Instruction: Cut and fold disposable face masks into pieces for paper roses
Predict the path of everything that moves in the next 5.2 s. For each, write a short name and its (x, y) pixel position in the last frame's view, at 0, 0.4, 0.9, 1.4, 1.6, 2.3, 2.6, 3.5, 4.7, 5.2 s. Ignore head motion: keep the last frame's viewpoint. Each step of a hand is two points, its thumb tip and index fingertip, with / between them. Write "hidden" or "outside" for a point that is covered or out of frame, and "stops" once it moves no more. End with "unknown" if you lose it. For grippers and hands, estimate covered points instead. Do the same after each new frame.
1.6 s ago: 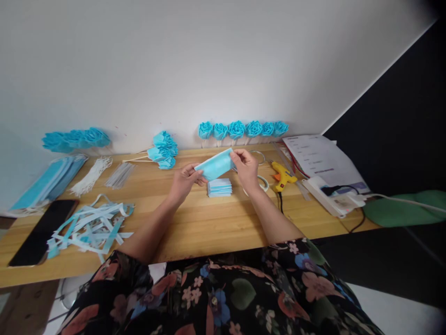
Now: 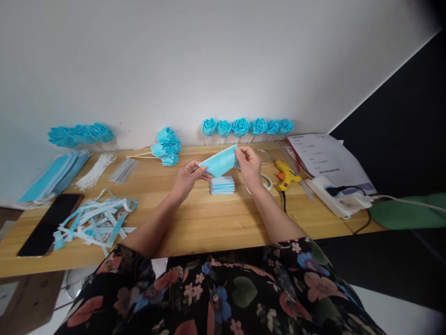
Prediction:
light blue face mask piece: (220, 162) (219, 162) (219, 161) (222, 163) (221, 165) (220, 158) (219, 152) (214, 162) (228, 153) (228, 153)
left hand: (209, 166)/(203, 169) (208, 166)/(203, 170) (208, 165)/(202, 169) (210, 171)/(206, 175) (211, 170)/(206, 173) (223, 153)/(219, 154) (219, 146)/(218, 146) (213, 149)/(211, 152) (218, 154)/(213, 157) (218, 151)/(213, 153)
right hand: (237, 149)/(235, 153) (237, 149)/(235, 153) (237, 149)/(235, 154) (239, 149)/(236, 153) (236, 152)/(233, 155) (225, 157)/(230, 140) (217, 164)/(219, 151) (227, 154)/(223, 146) (248, 143)/(247, 150) (247, 145)/(247, 150)

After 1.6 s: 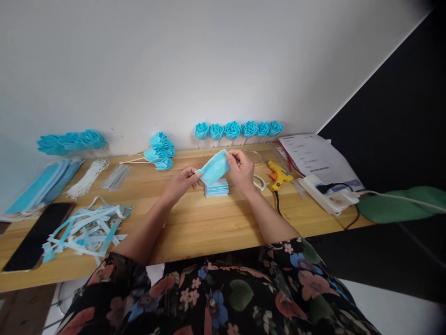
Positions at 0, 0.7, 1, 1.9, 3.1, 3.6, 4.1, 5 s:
light blue face mask piece: (214, 167) (212, 161) (211, 155) (207, 165) (221, 156) stops
left hand: (204, 173)/(200, 176) (214, 156)/(211, 157) (210, 150)/(209, 149) (206, 153)/(204, 156) (210, 157)/(206, 160) (210, 155)/(206, 156) (208, 153)/(204, 156) (232, 172)/(226, 175)
right hand: (227, 154)/(226, 157) (217, 160)/(221, 143) (210, 167)/(212, 154) (219, 156)/(215, 149) (238, 146)/(238, 152) (238, 147)/(238, 152) (237, 146)/(237, 152) (236, 148)/(235, 154)

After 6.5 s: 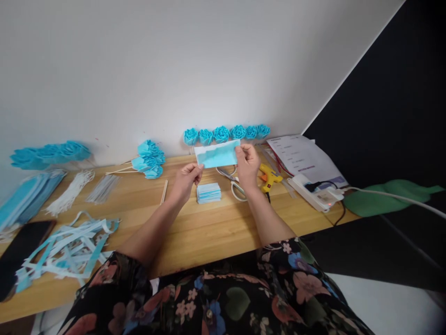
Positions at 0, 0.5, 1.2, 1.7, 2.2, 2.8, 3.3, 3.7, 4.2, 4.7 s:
light blue face mask piece: (217, 154) (214, 157) (208, 151) (200, 150) (212, 152) (206, 149) (212, 157) (209, 161) stops
left hand: (205, 165)/(199, 176) (206, 167)/(204, 171) (205, 165)/(204, 163) (204, 163)/(204, 160) (209, 167)/(208, 164) (201, 163)/(199, 161) (205, 167)/(203, 167) (197, 160)/(199, 162) (192, 157)/(191, 160) (192, 156)/(187, 158)
right hand: (237, 146)/(237, 151) (231, 148)/(232, 154) (232, 145)/(224, 145) (207, 167)/(195, 171) (217, 155)/(211, 163) (232, 145)/(223, 143) (226, 150)/(224, 148) (221, 154)/(223, 160) stops

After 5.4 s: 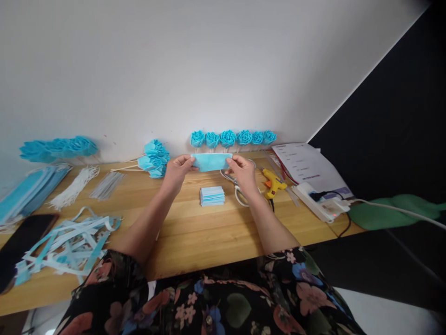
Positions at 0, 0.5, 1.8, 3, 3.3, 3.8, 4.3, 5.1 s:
light blue face mask piece: (211, 162) (211, 161) (211, 163) (211, 163) (212, 163) (213, 168) (212, 165) (210, 172)
left hand: (197, 157)/(195, 161) (196, 157)/(194, 161) (199, 160)/(197, 164) (201, 162)/(198, 166) (201, 162)/(198, 168) (202, 169)/(201, 172) (199, 163)/(195, 167) (201, 160)/(204, 165)

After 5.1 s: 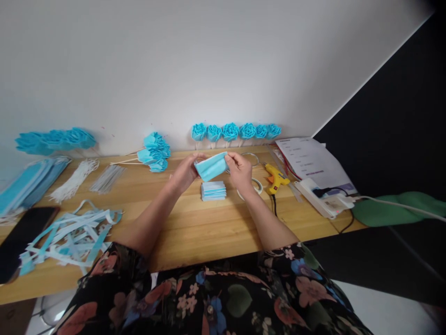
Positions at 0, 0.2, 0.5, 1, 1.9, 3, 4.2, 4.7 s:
light blue face mask piece: (212, 167) (210, 171) (209, 174) (202, 159) (197, 157) (207, 168) (210, 173) (212, 178)
left hand: (202, 154)/(206, 159) (206, 158)/(212, 159) (217, 175)/(214, 175) (207, 157)/(204, 159) (201, 151)/(200, 154) (209, 160)/(205, 165) (217, 168)/(213, 167) (222, 175)/(215, 174)
right hand: (226, 156)/(222, 158) (222, 159)/(216, 160) (218, 163)/(211, 163) (223, 158)/(221, 143) (208, 172)/(212, 173) (209, 167)/(213, 174) (217, 161)/(218, 164) (220, 159)/(222, 165)

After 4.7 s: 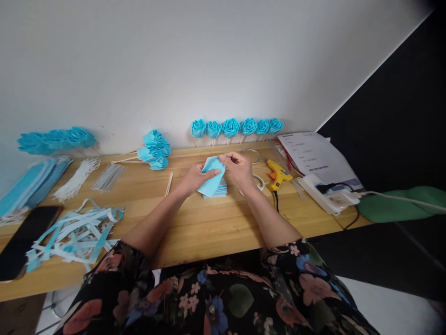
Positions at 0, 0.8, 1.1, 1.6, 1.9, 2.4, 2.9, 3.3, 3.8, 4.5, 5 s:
light blue face mask piece: (212, 175) (204, 164) (201, 161) (193, 156) (196, 157) (194, 157) (186, 153) (205, 164) (206, 166) (212, 173) (183, 149)
left hand: (222, 172)/(215, 171) (213, 159)/(207, 163) (207, 155)/(201, 161) (200, 150)/(194, 156) (202, 152)/(195, 159) (199, 150)/(194, 154) (193, 146)/(189, 149) (213, 160)/(204, 165) (214, 160)/(208, 164) (221, 169)/(214, 171) (192, 141)/(186, 140)
right hand: (220, 155)/(222, 162) (225, 150)/(223, 159) (202, 171)/(214, 182) (203, 172)/(209, 181) (200, 173)/(205, 185) (212, 159)/(209, 176) (203, 170)/(207, 184) (208, 164)/(218, 177) (214, 159)/(217, 167) (223, 152)/(225, 159) (244, 170)/(247, 171)

